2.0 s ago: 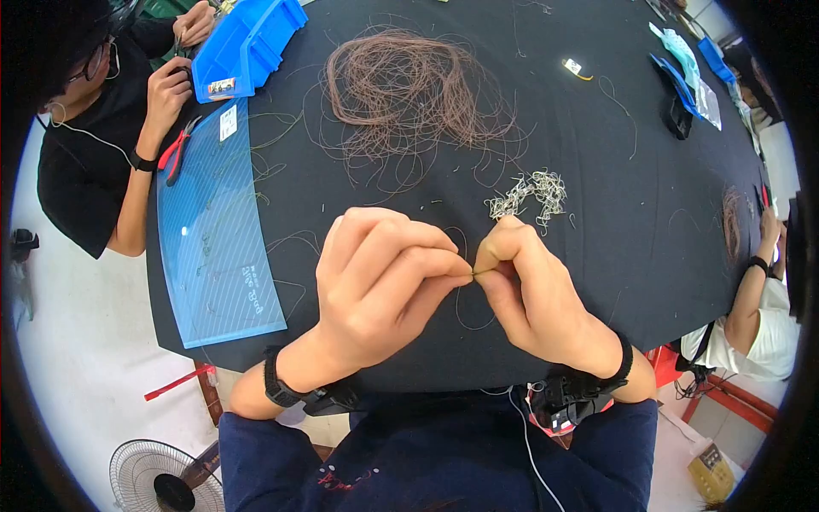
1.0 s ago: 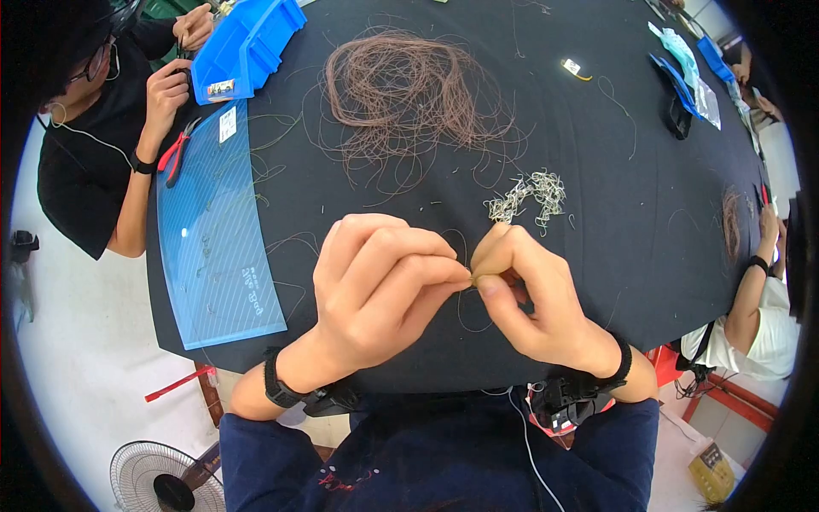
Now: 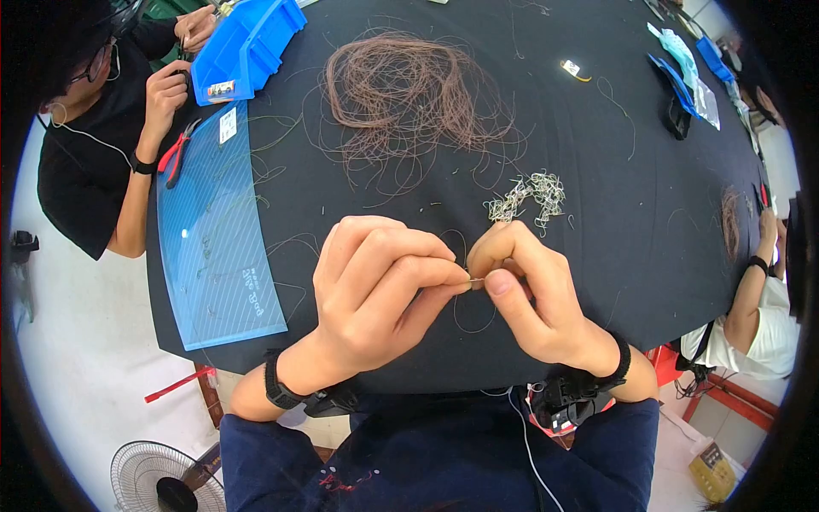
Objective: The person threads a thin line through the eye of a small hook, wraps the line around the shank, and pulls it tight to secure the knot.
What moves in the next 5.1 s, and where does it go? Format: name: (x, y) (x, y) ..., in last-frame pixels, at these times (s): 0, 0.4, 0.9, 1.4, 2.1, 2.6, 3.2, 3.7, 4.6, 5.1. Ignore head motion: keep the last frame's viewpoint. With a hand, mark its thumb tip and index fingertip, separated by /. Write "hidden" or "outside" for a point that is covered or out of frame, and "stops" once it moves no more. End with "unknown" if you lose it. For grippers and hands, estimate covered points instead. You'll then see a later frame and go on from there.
small silver fishing hook: (474, 279) (474, 280) (476, 281) (474, 280) (474, 284) (475, 286) (477, 286) (476, 297) (482, 324) (482, 318)
thin green fishing line: (476, 282) (475, 281) (478, 282) (471, 280) (476, 286) (477, 286) (478, 286) (478, 297) (483, 327) (484, 319)
right hand: (483, 275)/(486, 272) (479, 286)/(486, 274) (489, 271)/(487, 276) (476, 287)/(487, 263) (481, 287)/(489, 281) (482, 289)/(489, 277) (482, 287)/(490, 282) (481, 304)/(514, 295) (481, 338)/(492, 339) (480, 331)/(493, 320)

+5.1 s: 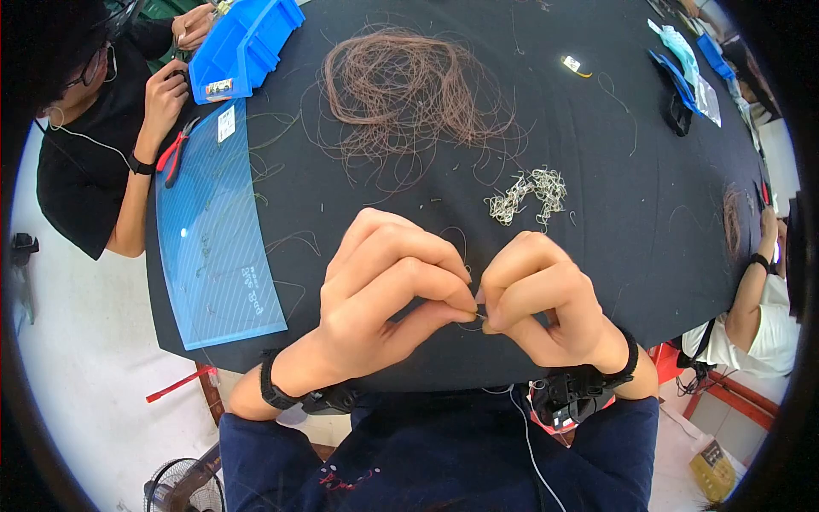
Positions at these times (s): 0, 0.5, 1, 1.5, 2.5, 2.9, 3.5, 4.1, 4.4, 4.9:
small silver fishing hook: (481, 315) (480, 323) (481, 325) (483, 325) (483, 325) (472, 298) (479, 303) stops
thin green fishing line: (482, 316) (481, 325) (482, 326) (484, 326) (484, 326) (471, 298) (479, 304) (474, 299) (480, 303) (473, 300)
left hand: (467, 311)/(457, 295) (471, 321)/(456, 305) (475, 325)/(459, 304) (476, 324)/(460, 303) (476, 318)/(462, 300) (449, 289)/(443, 279) (452, 296)/(453, 297) (448, 293)/(449, 287) stops
right hand: (479, 328)/(492, 317) (484, 328)/(501, 317) (487, 327)/(501, 322) (484, 334)/(494, 335) (486, 340)/(492, 342) (488, 290)/(494, 292) (483, 297)/(491, 285) (479, 297)/(491, 277) (484, 299)/(491, 294) (483, 301)/(495, 273)

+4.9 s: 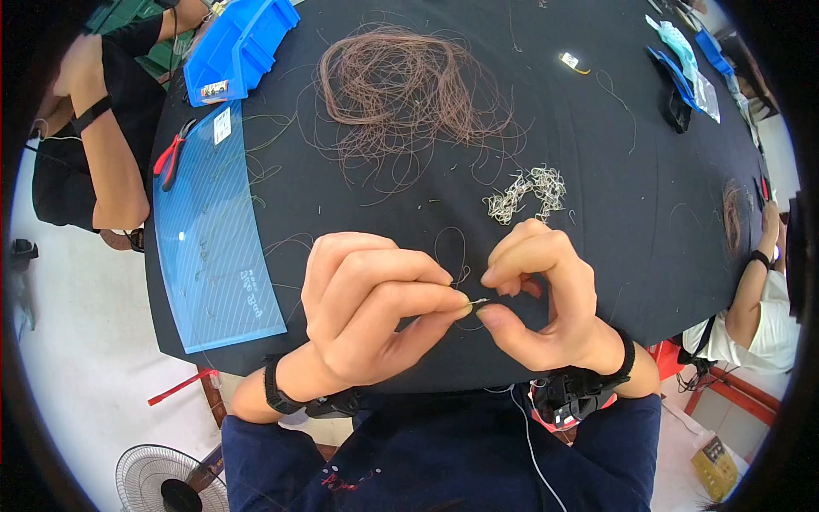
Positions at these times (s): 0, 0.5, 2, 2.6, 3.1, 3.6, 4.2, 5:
small silver fishing hook: (479, 302) (478, 306) (481, 317) stops
thin green fishing line: (472, 303) (481, 308) (477, 321) (481, 322) (475, 318) (476, 317) stops
left hand: (446, 293)/(447, 297) (454, 299)/(453, 295) (467, 325)/(452, 326) (470, 325)/(456, 325) (462, 324)/(450, 319) (461, 325)/(450, 319) (463, 325)/(452, 320) (470, 326)/(450, 326)
right hand: (483, 304)/(494, 276) (486, 301)/(491, 299) (486, 307)/(496, 300) (487, 309)/(502, 304) (492, 308)/(495, 292) (489, 306)/(495, 298) stops

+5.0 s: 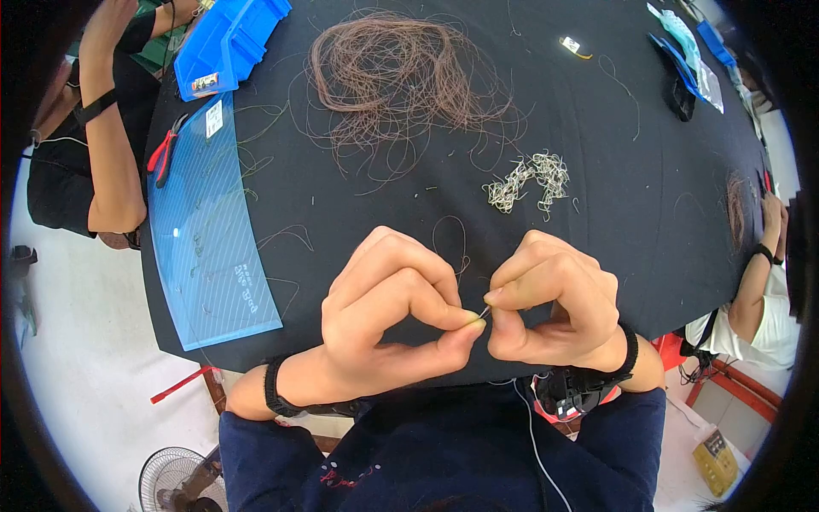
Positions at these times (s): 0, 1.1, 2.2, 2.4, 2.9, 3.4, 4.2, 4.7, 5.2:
small silver fishing hook: (485, 312) (482, 309) (486, 304) (484, 304) (486, 324) stops
left hand: (469, 323)/(447, 323) (460, 316)/(451, 307) (463, 315)/(457, 304) (460, 307)/(452, 290) (468, 331)/(465, 305) (472, 332)/(462, 317) (469, 330)/(462, 308) unknown
right hand: (486, 301)/(502, 296) (496, 305)/(496, 291) (500, 297)/(502, 288) (493, 311)/(508, 295) (488, 337)/(525, 323) (492, 331)/(518, 328) (486, 337)/(498, 331) (493, 330)/(516, 322) (488, 326)/(493, 330)

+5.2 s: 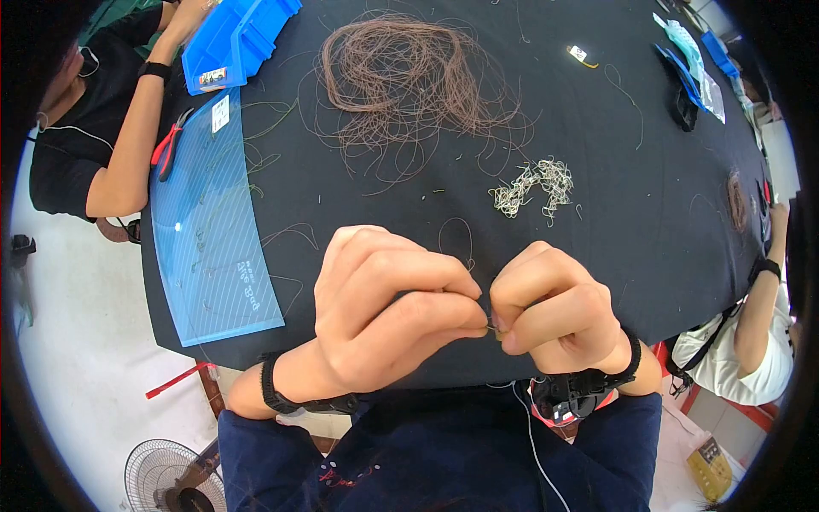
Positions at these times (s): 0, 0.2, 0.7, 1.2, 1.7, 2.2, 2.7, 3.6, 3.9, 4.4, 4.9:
small silver fishing hook: (491, 328) (483, 319) (489, 326) (488, 322) (489, 320) (491, 320) (492, 315) (483, 309) stops
thin green fishing line: (491, 329) (482, 319) (487, 326) (487, 323) (486, 320) (488, 321) (489, 316) (478, 310) (477, 308) (481, 309) (485, 311)
left hand: (477, 322)/(469, 312) (462, 328)/(460, 303) (470, 318)/(465, 315) (469, 313)/(469, 313) (464, 309)/(463, 310) (467, 308)/(466, 309) (466, 305)/(469, 307) (464, 305)/(455, 304) (467, 303)/(453, 303) unknown
right hand: (494, 330)/(501, 334) (492, 327)/(501, 326) (497, 320)/(518, 320) (496, 321)/(507, 327) (496, 316)/(518, 321) (498, 318)/(512, 323) (496, 312)/(502, 315) (483, 325)/(485, 310) (498, 297)/(492, 277) (494, 306)/(499, 292) (498, 304)/(500, 306)

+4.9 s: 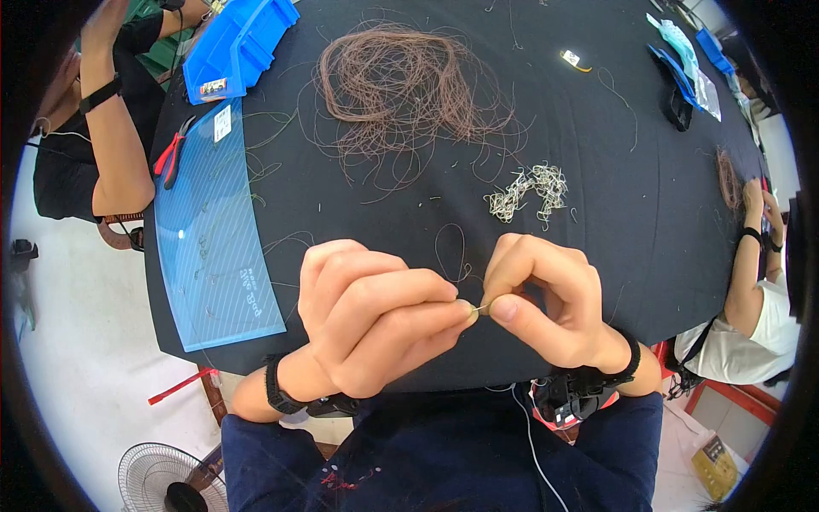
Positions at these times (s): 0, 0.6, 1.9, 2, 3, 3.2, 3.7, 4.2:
small silver fishing hook: (480, 308) (484, 308) (476, 310) (474, 309) (474, 295) (468, 288) stops
thin green fishing line: (480, 308) (484, 308) (476, 310) (474, 309) (474, 295) (464, 288) stops
left hand: (463, 312)/(456, 307) (457, 313)/(455, 303) (446, 308)/(447, 300) (448, 308)/(447, 299) (445, 296)/(438, 288) stops
right hand: (492, 302)/(494, 304) (488, 302)/(495, 300) (484, 305)/(490, 295) (484, 300)/(488, 292) (484, 295)/(488, 290) (482, 289)/(483, 273) stops

